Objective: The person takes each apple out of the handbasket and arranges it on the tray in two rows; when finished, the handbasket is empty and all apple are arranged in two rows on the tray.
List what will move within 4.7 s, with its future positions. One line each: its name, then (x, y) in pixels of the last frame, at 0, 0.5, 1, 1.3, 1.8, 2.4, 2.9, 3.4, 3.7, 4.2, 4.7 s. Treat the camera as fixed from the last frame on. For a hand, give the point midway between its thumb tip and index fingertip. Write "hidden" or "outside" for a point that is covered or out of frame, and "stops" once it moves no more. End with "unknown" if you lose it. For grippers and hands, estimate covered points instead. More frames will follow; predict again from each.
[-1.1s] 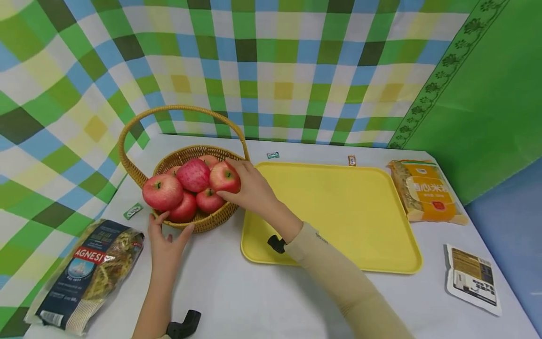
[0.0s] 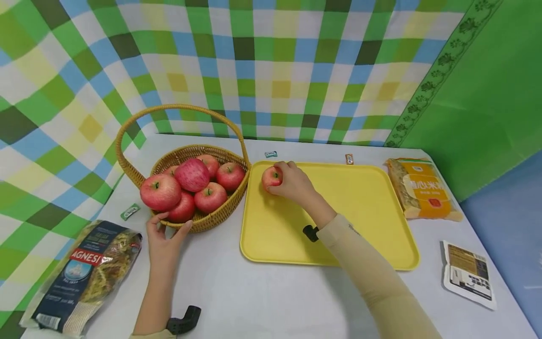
mottled pink apple: (192, 175) (192, 175) (188, 173) (194, 168) (304, 168) (315, 179) stops
large red apple: (160, 192) (160, 192) (160, 192) (160, 192) (160, 192) (160, 192) (160, 192) (157, 188) (183, 181) (328, 168) (352, 184)
right hand: (274, 177) (232, 170) (188, 168) (197, 166) (307, 169) (322, 179) (259, 165) (160, 186) (186, 180) (331, 168) (359, 182)

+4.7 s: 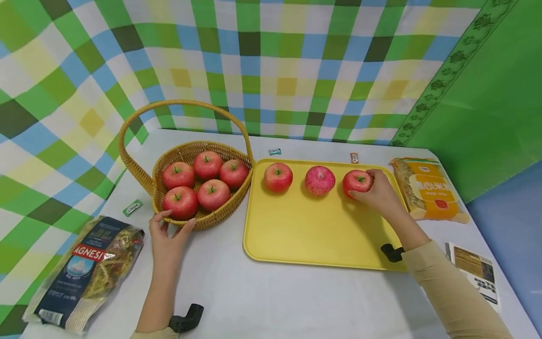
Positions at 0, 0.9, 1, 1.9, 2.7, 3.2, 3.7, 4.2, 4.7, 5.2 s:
red apple: (213, 195) (210, 193) (210, 194) (336, 155) (389, 188) (394, 188) stops
red apple: (180, 202) (180, 202) (180, 202) (180, 202) (180, 202) (180, 202) (178, 201) (183, 190) (275, 204) (278, 217)
right hand: (364, 182) (215, 191) (211, 194) (336, 155) (389, 176) (254, 174) (181, 199) (190, 188) (275, 203) (282, 217)

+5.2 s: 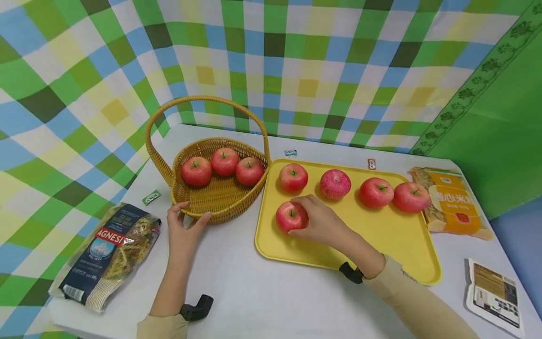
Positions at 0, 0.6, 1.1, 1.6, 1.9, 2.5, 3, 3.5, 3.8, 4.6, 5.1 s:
red apple: (249, 171) (244, 171) (244, 171) (243, 169) (292, 179) (341, 222) stops
red apple: (224, 161) (224, 161) (224, 161) (224, 161) (224, 161) (224, 161) (224, 161) (225, 162) (224, 162) (277, 169) (385, 223)
right hand: (294, 218) (243, 169) (247, 170) (248, 170) (292, 181) (345, 225) (300, 184) (230, 153) (229, 157) (281, 169) (388, 220)

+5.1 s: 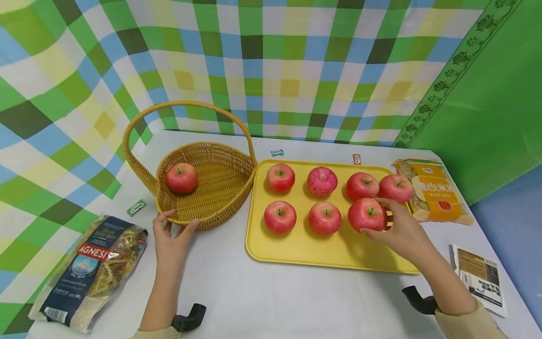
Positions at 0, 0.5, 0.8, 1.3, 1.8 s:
right hand: (370, 214) (356, 200) (271, 181) (191, 179) (184, 175)

